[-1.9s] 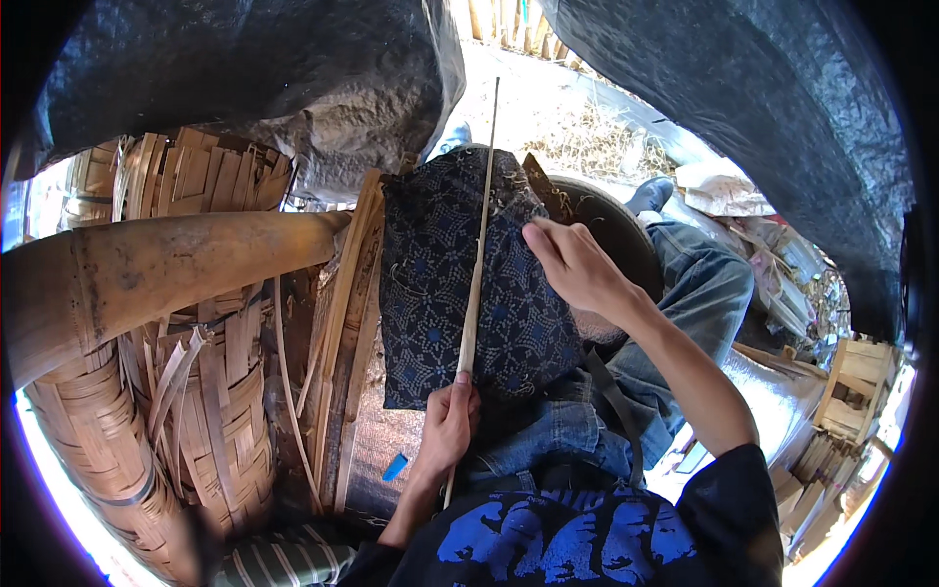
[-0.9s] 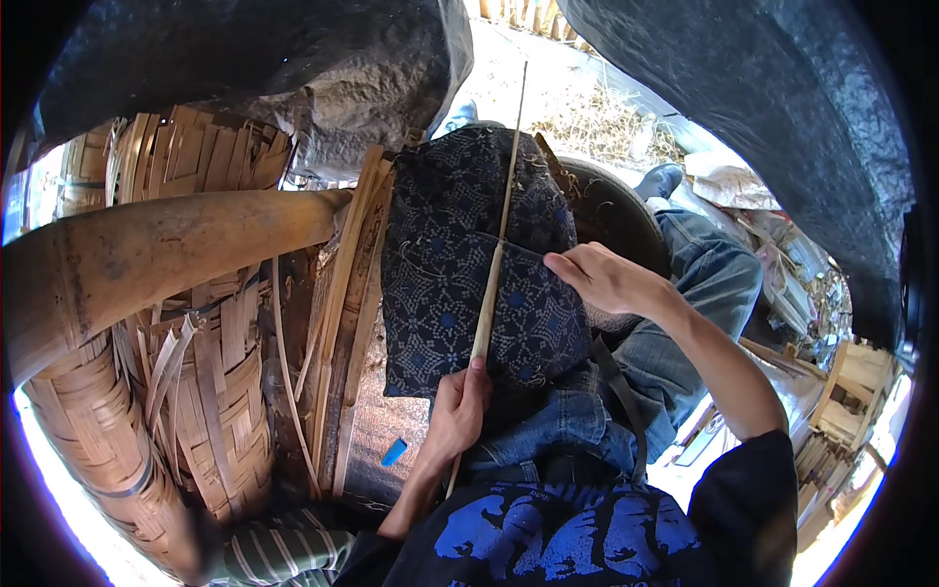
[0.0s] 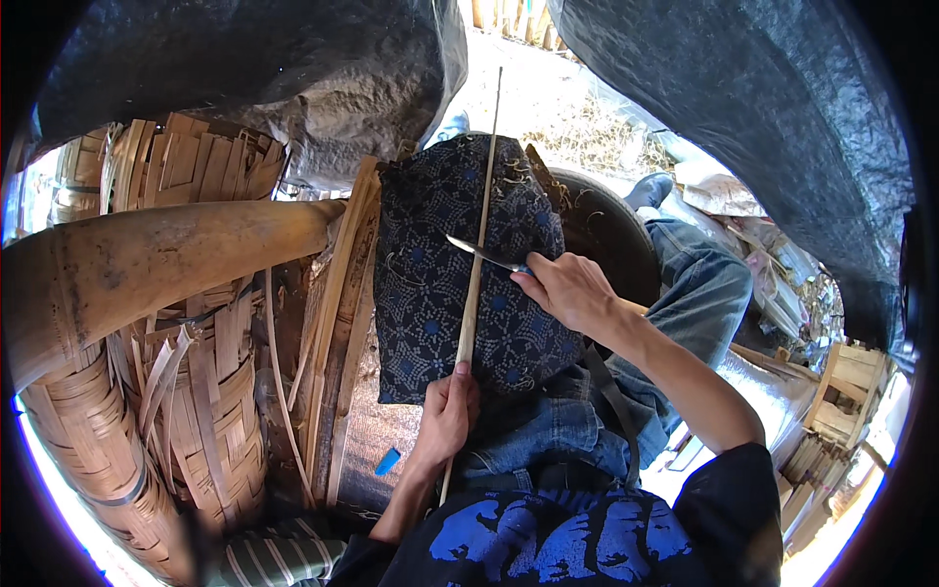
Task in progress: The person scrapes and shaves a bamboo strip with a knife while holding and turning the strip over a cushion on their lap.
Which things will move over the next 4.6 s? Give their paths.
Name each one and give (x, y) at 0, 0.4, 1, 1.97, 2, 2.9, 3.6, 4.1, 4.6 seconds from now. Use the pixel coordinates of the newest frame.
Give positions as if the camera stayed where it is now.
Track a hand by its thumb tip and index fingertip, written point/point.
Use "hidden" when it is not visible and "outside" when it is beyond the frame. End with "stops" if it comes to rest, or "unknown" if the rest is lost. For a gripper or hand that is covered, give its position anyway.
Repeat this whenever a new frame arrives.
thin tapered bamboo strip: (475, 276) (478, 287) (470, 288) (466, 314) (464, 316) (355, 308) (360, 308) (381, 290) (360, 283)
blue-handled knife: (506, 264) (508, 241) (505, 273) (511, 291) (520, 280) (544, 169) (574, 169) (574, 196) (454, 306)
left hand: (459, 363)/(460, 408) (464, 378)/(467, 421) (451, 385)/(453, 428) (432, 426)/(435, 466) (432, 426)/(434, 466) (353, 420)/(365, 463) (355, 425)/(367, 467) (367, 401)/(375, 445) (352, 429)/(363, 472)
right hand: (515, 276)/(544, 278) (519, 249)/(547, 258) (513, 282)/(546, 287) (533, 276)/(549, 278) (530, 270)/(549, 272) (550, 186)/(546, 194) (562, 187)/(570, 183) (573, 213)/(571, 224) (481, 275)/(497, 268)

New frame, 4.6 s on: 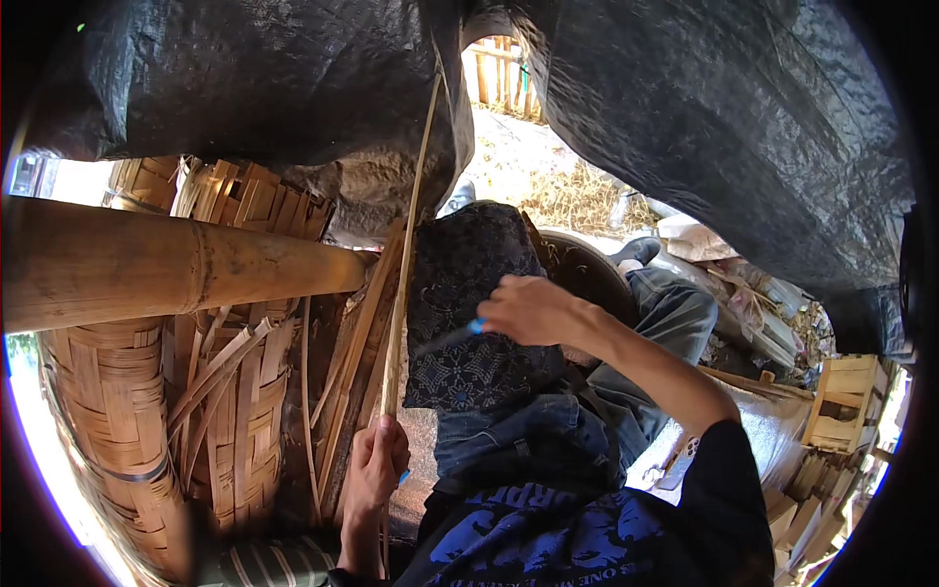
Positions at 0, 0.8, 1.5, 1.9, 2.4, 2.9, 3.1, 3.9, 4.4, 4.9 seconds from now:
thin tapered bamboo strip: (399, 305) (426, 290) (447, 299) (464, 293) (473, 300) (489, 296) (510, 292) (488, 329) (478, 345) (478, 343)
blue-handled knife: (465, 332) (573, 256) (530, 271) (591, 220) (604, 252) (585, 249) (563, 251) (505, 332) (513, 298) (511, 343)
left hand: (383, 414)/(387, 453) (398, 395)/(403, 437) (424, 387)/(432, 425) (436, 393)/(438, 428) (438, 408)/(439, 446) (447, 417)/(448, 458) (456, 413)/(453, 455) unknown
right hand: (485, 308)/(498, 304) (568, 266)/(570, 271) (544, 280)/(548, 291) (583, 242)/(575, 249) (586, 242)/(568, 277) (552, 268)/(531, 276) (525, 280)/(518, 288) (518, 343)/(538, 345) (519, 314)/(541, 322) (517, 354)/(545, 359)

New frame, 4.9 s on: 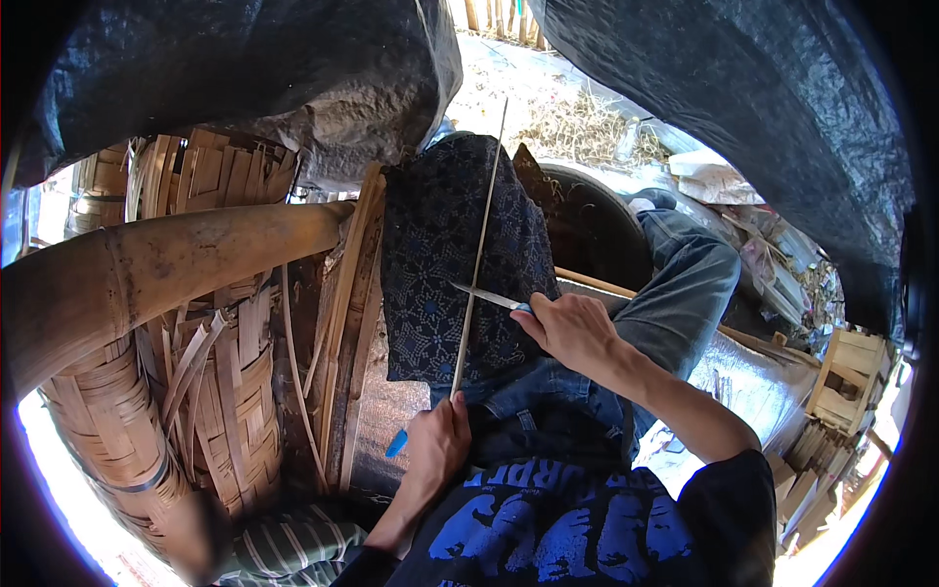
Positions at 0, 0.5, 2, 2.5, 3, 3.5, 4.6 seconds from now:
thin tapered bamboo strip: (471, 301) (471, 304) (461, 340) (472, 312) (467, 305) (464, 310) (471, 356)
blue-handled knife: (508, 302) (488, 276) (527, 199) (499, 308) (504, 271) (490, 299) hidden
left hand: (461, 396)/(454, 423) (463, 400)/(453, 422) (430, 422)/(427, 460) (444, 404)/(444, 443) (444, 398)/(444, 437) (451, 405)/(449, 437) (430, 476)/(429, 495)
right hand: (515, 315)/(547, 319) (495, 288)/(526, 295) (536, 209)/(559, 220) (511, 317)/(536, 310) (511, 290)/(533, 287) (499, 314)/(531, 310) (560, 157)/(571, 174)

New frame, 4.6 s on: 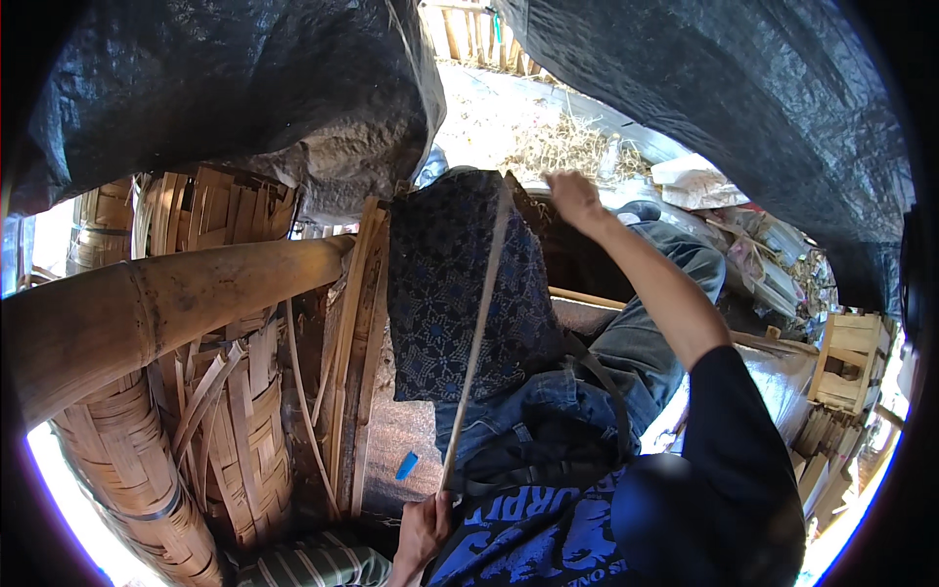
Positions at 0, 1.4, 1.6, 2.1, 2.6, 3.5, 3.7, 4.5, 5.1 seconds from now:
thin tapered bamboo strip: (469, 379) (465, 338) (468, 332) (469, 347) (465, 334) (458, 345) (463, 335) (468, 340) (454, 346)
blue-handled knife: hidden (491, 277) (497, 310) (492, 253) (495, 241) (480, 215) (494, 289) (478, 277) hidden
left hand: (441, 494)/(442, 513) (464, 360)/(460, 383) (465, 355)/(464, 380) (467, 401)/(465, 427) (463, 379)/(466, 405) (461, 405)/(456, 426) (464, 394)/(456, 412) (468, 400)/(461, 413) (459, 409)/(457, 425)
right hand: (537, 184)/(549, 199) (502, 289)/(526, 295) (504, 320)/(530, 320) (497, 264)/(522, 274) (504, 249)/(523, 269) (492, 228)/(510, 246) (503, 296)/(529, 304) (484, 288)/(512, 293) (530, 183)/(543, 209)

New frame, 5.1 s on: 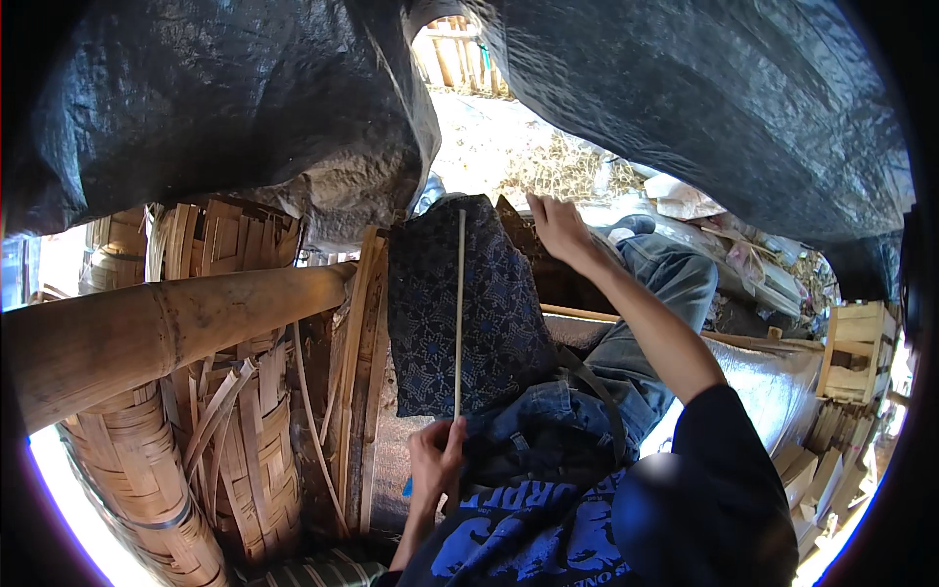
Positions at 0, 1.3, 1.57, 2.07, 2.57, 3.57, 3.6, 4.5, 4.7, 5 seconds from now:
thin tapered bamboo strip: (458, 360) (468, 344) (474, 338) (467, 359) (477, 319) stops
blue-handled knife: hidden (494, 333) (495, 329) (500, 295) (505, 255) (494, 312) (494, 313) (531, 313) (521, 316) (512, 316)
left hand: (462, 420)/(461, 436) (470, 379)/(472, 404) (475, 370)/(477, 396) (465, 419)/(468, 443) (479, 369)/(482, 388) (464, 374)/(462, 404) (463, 375)/(460, 404) (462, 380)/(465, 413) stops
right hand: (530, 200)/(543, 225) (508, 339)/(529, 340) (501, 341)/(530, 342) (502, 205)/(518, 224) (485, 276)/(485, 291) (508, 320)/(534, 329) (508, 319)/(534, 329) (543, 318)/(559, 324) (532, 320)/(553, 329) (522, 316)/(550, 336)

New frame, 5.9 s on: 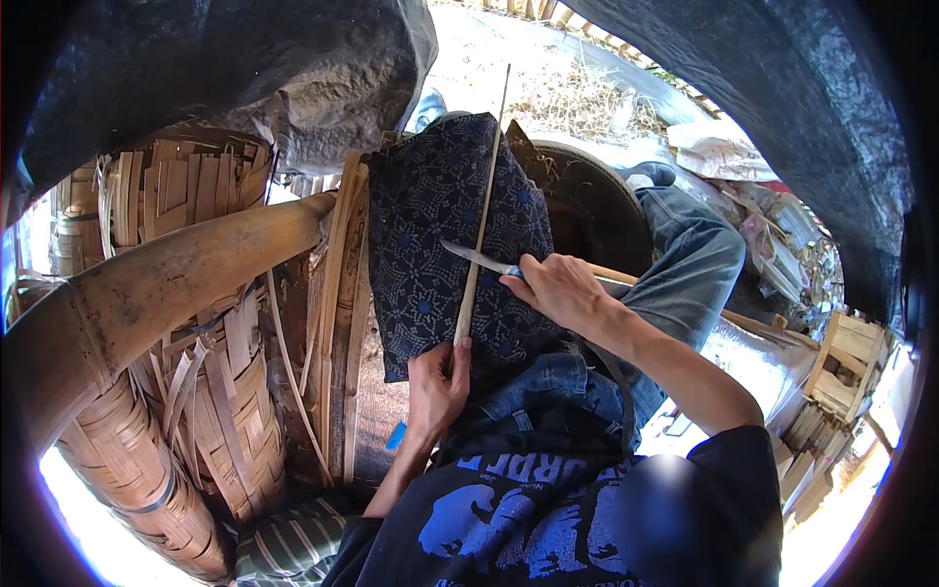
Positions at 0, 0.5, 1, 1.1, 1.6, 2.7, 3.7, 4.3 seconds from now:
thin tapered bamboo strip: (472, 273) (465, 268) (485, 283) (473, 284) (476, 278) (486, 283) (490, 258) (471, 272)
blue-handled knife: (499, 267) (489, 258) (502, 210) (504, 205) (516, 289) (512, 248) (532, 137) (497, 276)
left hand: (464, 339)/(455, 372) (460, 333)/(454, 367) (472, 353)/(467, 381) (468, 355)/(468, 384) (467, 357)/(466, 388) (472, 371)/(469, 398) (458, 364)/(474, 380) (466, 341)/(470, 357)
right hand: (504, 279)/(538, 283) (492, 272)/(526, 277) (498, 232)/(528, 245) (518, 218)/(537, 238) (525, 305)/(553, 304) (514, 269)/(543, 276) (517, 153)/(501, 180) (505, 290)/(535, 299)

